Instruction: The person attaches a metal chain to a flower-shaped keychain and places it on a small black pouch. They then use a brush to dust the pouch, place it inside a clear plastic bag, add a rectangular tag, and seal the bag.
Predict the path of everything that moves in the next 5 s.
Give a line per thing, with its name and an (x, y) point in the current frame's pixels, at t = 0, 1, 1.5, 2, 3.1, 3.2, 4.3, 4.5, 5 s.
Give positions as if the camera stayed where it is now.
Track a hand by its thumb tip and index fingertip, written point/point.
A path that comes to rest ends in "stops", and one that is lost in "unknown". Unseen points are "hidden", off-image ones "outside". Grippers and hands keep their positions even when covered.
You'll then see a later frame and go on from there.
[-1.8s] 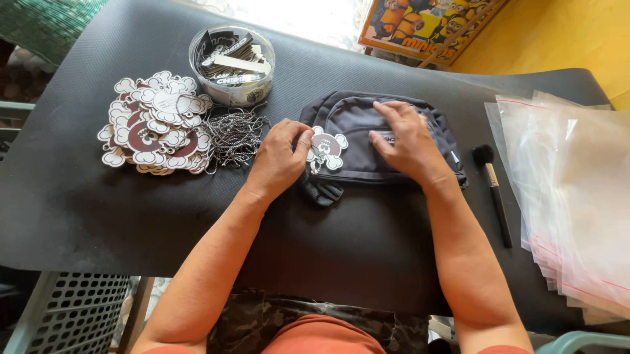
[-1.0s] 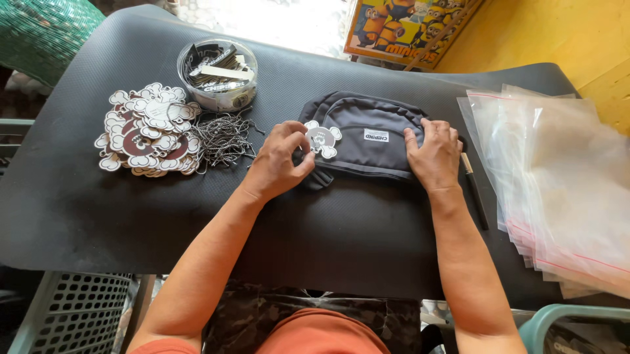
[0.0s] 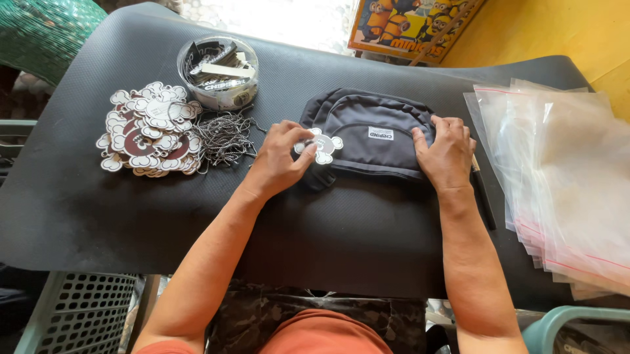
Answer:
small black pouch: (372, 135) (372, 136) (372, 135) (373, 138) (374, 138) (374, 138) (374, 149) stops
flower-shaped keychain tag: (321, 146) (340, 163) (323, 129) (330, 133) (326, 134) (326, 135) (318, 140) (320, 135) (324, 146)
left hand: (316, 147)/(312, 137) (340, 150)/(337, 144) (319, 116)/(314, 114) (322, 121)/(315, 106) (314, 121)/(312, 122) (314, 121)/(312, 122) (317, 123)/(312, 115) (316, 115)/(314, 111) (313, 120)/(309, 123)
right hand: (417, 131)/(433, 120) (414, 132)/(429, 123) (415, 133)/(429, 123) (412, 138)/(432, 129) (421, 136)/(433, 125) (420, 136)/(433, 126) (427, 132)/(443, 118) (421, 137)/(434, 117) (471, 179)/(491, 169)

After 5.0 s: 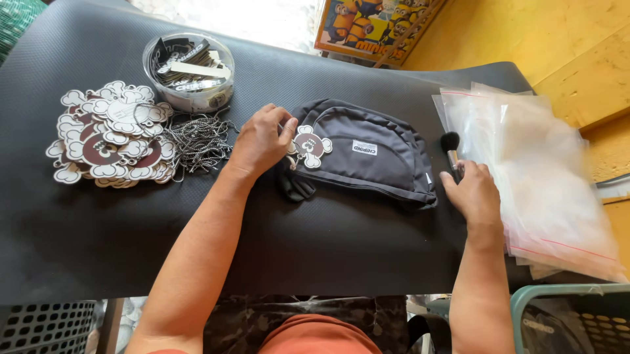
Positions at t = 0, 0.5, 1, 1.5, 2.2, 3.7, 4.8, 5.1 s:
black makeup brush: (456, 169) (438, 158) (379, 132) (413, 147) (407, 184) (460, 137) (456, 159) (457, 201)
left hand: (295, 122)/(290, 125) (311, 129)/(309, 128) (297, 121)/(296, 127) (298, 121)/(296, 127) (301, 125)/(297, 128) (351, 153)/(361, 154) (376, 231)/(369, 183) (373, 233)/(364, 185)
right hand: (443, 176)/(459, 166) (436, 180)/(438, 162) (384, 144)/(384, 136) (421, 156)/(417, 150) (417, 204)/(413, 188) (493, 111)/(480, 121) (471, 164)/(470, 161) (487, 201)/(478, 201)

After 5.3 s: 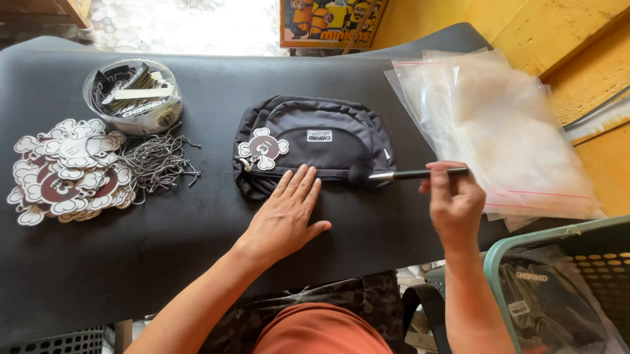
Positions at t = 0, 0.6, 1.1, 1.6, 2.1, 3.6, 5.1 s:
small black pouch: (314, 142) (308, 140) (308, 139) (314, 140) (314, 140) (328, 177) (293, 184)
black makeup brush: (408, 174) (330, 115) (336, 99) (398, 132) (397, 134) (417, 160) (417, 160)
clear plastic zip bag: hidden hidden hidden hidden (501, 137) (500, 134) (303, 107)
left hand: (333, 228)/(319, 181) (255, 200)/(244, 181) (256, 200)/(244, 181) (256, 200)/(244, 181) (260, 202)/(246, 181) (298, 169)/(271, 121) (263, 126)/(262, 120)
right hand: (439, 167)/(429, 170) (350, 125)/(348, 117) (333, 111)/(331, 96) (416, 154)/(414, 144) (397, 153)/(393, 145) (477, 191)/(488, 179) (265, 179)/(252, 158)

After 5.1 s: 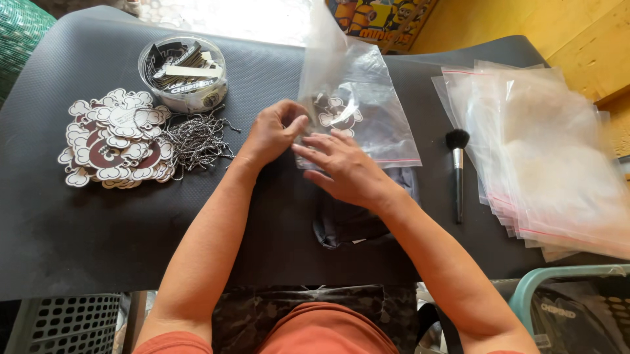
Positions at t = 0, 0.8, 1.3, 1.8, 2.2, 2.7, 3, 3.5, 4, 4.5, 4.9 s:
small black pouch: (362, 197) (362, 197) (357, 171) (379, 169) (385, 171) (380, 169) (387, 171) (389, 161) (382, 167) (363, 164) (356, 174)
flower-shaped keychain tag: (338, 114) (338, 114) (338, 114) (338, 114) (347, 121) (353, 135) (360, 137) (373, 130) (358, 138) (336, 132) (330, 135)
clear plastic zip bag: (352, 103) (336, 99) (322, 79) (331, 73) (315, 51) (321, 73) (316, 77) (313, 78) (318, 79) (314, 73) (319, 77)
left hand: (307, 118)/(306, 112) (331, 157)/(327, 150) (305, 108)/(302, 111) (310, 93)/(306, 95) (298, 74)/(295, 76) (309, 92)/(308, 96) (309, 112)/(310, 107) (312, 116)/(311, 117) (313, 103)/(309, 101) (322, 101)/(316, 102) (325, 109)/(320, 110)
right hand: (305, 172)/(296, 148) (405, 142)/(409, 130) (395, 147)/(408, 121) (391, 148)/(400, 122) (409, 151)/(414, 118) (422, 162)/(424, 124) (430, 162)/(432, 126) (445, 160)/(446, 123) (427, 161)/(429, 126) (416, 144)/(416, 130) (408, 144)/(418, 133)

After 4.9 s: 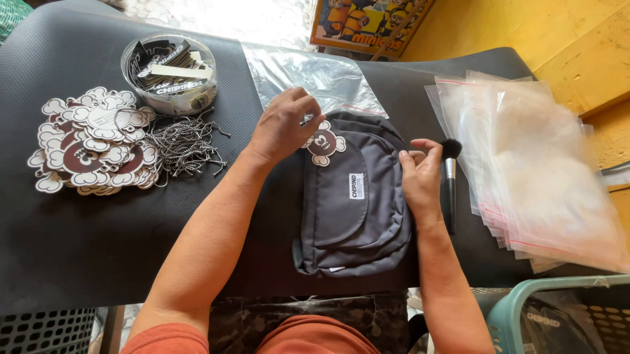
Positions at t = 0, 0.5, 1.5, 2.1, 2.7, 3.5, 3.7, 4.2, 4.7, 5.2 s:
small black pouch: (355, 192) (324, 178) (322, 173) (321, 133) (319, 125) (326, 155) (325, 144) (319, 125) (319, 146) (319, 122)
flower-shaped keychain tag: (323, 143) (320, 122) hidden (291, 92) (288, 83) (302, 109) (298, 100) (292, 83) (294, 106) (289, 89)
clear plastic zip bag: (313, 84) (314, 86) (316, 90) (316, 88) (317, 88) (325, 109) (324, 106) (320, 105) (318, 122) (317, 120)
left hand: (319, 117)/(314, 117) (322, 124)/(317, 122) (314, 136)/(313, 127) (315, 131)/(317, 130) (317, 131)/(319, 130) (322, 175)/(328, 173) (306, 164)/(301, 162) (307, 167)/(299, 173) (301, 196)/(293, 203) (307, 197)/(301, 190)
right hand: (401, 153)/(412, 143) (376, 168)/(372, 144) (368, 189)/(389, 162) (369, 148)/(383, 130) (371, 150)/(382, 133) (360, 236)/(363, 209) (362, 208)/(370, 194) (362, 181)/(366, 157) (349, 216)/(367, 162) (360, 185)/(371, 179)

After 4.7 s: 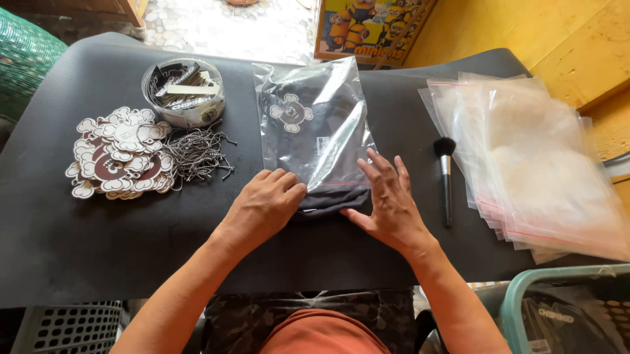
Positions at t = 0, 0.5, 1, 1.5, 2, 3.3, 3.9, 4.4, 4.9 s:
small black pouch: (315, 148) (314, 126) (325, 137) (326, 134) (329, 130) stops
flower-shaped keychain tag: (290, 112) (286, 98) (302, 97) stops
clear plastic zip bag: (313, 126) (312, 124) (325, 139) (324, 139) (326, 135) stops
left hand: (300, 193)/(293, 199) (305, 193)/(300, 187) (286, 197)/(295, 191) (291, 192)/(293, 192) (299, 190)/(298, 193) (294, 200)/(303, 200) (300, 190)/(303, 188) (305, 187)/(306, 187) (316, 185)/(314, 191)
right hand: (347, 211)/(359, 160) (357, 183)/(367, 177) (386, 198)/(391, 174) (365, 199)/(364, 189) (350, 196)/(360, 179) (362, 202)/(359, 196) (331, 200)/(330, 186) (331, 197)/(330, 187) (331, 189)/(334, 188)

